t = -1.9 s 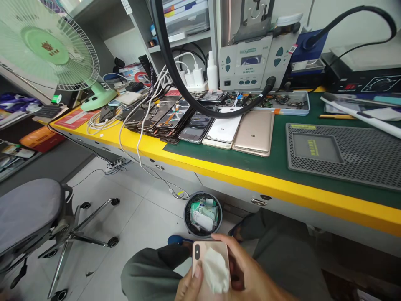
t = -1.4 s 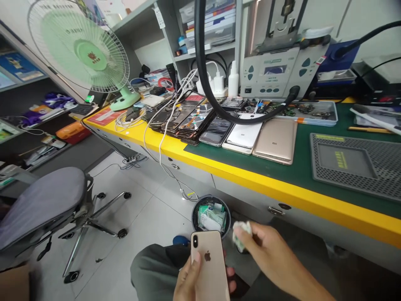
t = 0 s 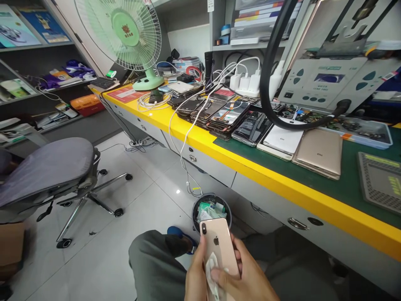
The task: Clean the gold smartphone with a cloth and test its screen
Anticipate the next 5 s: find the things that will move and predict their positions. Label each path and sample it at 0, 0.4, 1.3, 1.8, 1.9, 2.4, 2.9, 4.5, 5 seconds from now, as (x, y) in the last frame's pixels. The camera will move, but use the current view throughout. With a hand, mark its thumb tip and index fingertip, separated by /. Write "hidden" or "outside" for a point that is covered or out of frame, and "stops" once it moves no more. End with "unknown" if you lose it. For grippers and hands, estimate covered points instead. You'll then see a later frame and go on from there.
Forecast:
gold smartphone: (221, 259) (215, 261) (207, 248) (201, 237) (196, 237) (182, 261) (171, 285) outside (183, 292)
small white cloth: (214, 276) (217, 247) (218, 242) (208, 258) (213, 249) (204, 264) (205, 271) outside outside
left hand: (207, 235)/(228, 240) (201, 233)/(218, 231) (194, 226)/(213, 219) (186, 221)/(204, 213) (184, 221)/(203, 213) (165, 245)/(188, 231) (159, 269)/(173, 248) (138, 294)/(160, 264) (173, 278)/(192, 272)
right hand: (219, 273)/(226, 235) (218, 244)/(222, 258) (219, 236)/(216, 248) (209, 239)/(210, 253) (211, 230)/(210, 252) (206, 241)/(201, 265) (197, 259)/(207, 272) outside outside

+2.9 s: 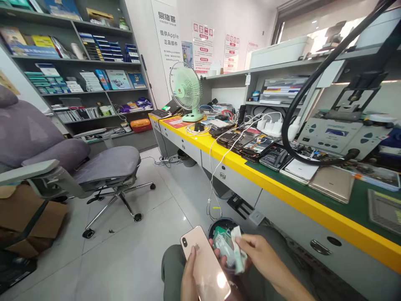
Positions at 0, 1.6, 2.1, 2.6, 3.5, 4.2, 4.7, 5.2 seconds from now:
gold smartphone: (205, 264) (211, 256) (224, 254) (223, 246) (220, 232) (223, 243) (218, 248) (208, 245)
small white cloth: (238, 249) (207, 283) (218, 275) (225, 268) (229, 268) (263, 246) (234, 255) (216, 257)
left hand: (199, 246)/(205, 239) (199, 240)/(209, 231) (217, 243)/(230, 243) unknown
right hand: (234, 237)/(239, 253) (218, 299)/(206, 278) (227, 290)/(213, 268) outside/(223, 270) (250, 279)/(230, 267) (257, 239)/(252, 240) (237, 256)/(229, 258) (218, 255)/(215, 257)

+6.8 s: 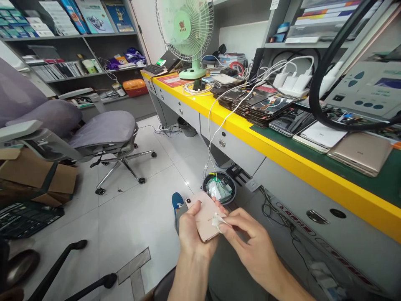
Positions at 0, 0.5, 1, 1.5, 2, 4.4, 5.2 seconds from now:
gold smartphone: (206, 216) (211, 218) (217, 223) (219, 227) (220, 231) (236, 238) (220, 225)
small white cloth: (219, 222) (221, 225) (233, 230) (239, 235) (235, 230) (248, 239) (234, 249)
left hand: (202, 201)/(214, 197) (205, 201)/(217, 195) (210, 208)/(227, 207) (212, 212)/(221, 209) (214, 212)/(219, 214) (227, 213)/(233, 223) (208, 197)/(218, 213)
right hand: (222, 227)/(217, 228) (228, 234)/(218, 230) (233, 230)/(230, 244) (239, 229)/(231, 221) (240, 239)/(233, 237) (254, 236)/(247, 233) (234, 254)/(231, 256)

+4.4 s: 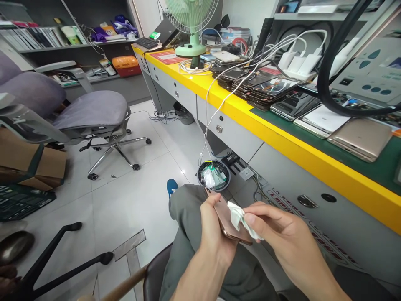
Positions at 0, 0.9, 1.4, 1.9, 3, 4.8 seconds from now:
gold smartphone: (228, 219) (212, 207) (207, 206) (201, 205) (214, 203) (217, 211)
small white cloth: (240, 219) (225, 229) (214, 224) (218, 215) (227, 233) hidden
left hand: (220, 195)/(226, 205) (202, 179)/(211, 195) unknown
right hand: (247, 216)/(239, 214) (225, 233)/(222, 235) (214, 220)/(211, 229) (224, 205)/(219, 214) (231, 235)/(235, 218) unknown

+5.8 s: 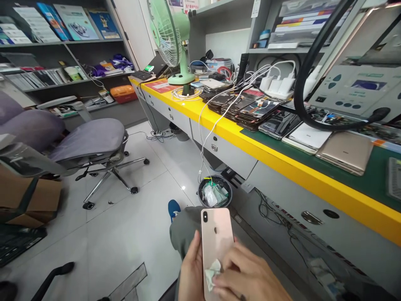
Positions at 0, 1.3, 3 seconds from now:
gold smartphone: (219, 253) hidden outside
small white cloth: (213, 273) (235, 254) hidden
right hand: (222, 281)/(220, 295) (246, 250)/(233, 249) unknown

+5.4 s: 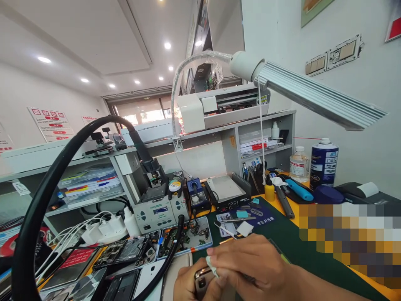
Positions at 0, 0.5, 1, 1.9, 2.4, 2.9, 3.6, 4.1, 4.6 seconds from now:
gold smartphone: hidden (210, 278) (206, 274) (213, 300) (208, 297) outside outside outside hidden
small white cloth: (212, 266) (233, 245) (222, 285) (205, 261) (213, 300) (203, 285) (203, 295) outside (194, 247)
right hand: (223, 271)/(207, 269) (231, 239)/(220, 242) (222, 268)/(216, 284) (198, 253)/(201, 270) (205, 291)/(206, 295) (196, 271)/(199, 275) (195, 288)/(202, 289) (198, 293)/(205, 293) (186, 240)/(187, 241)

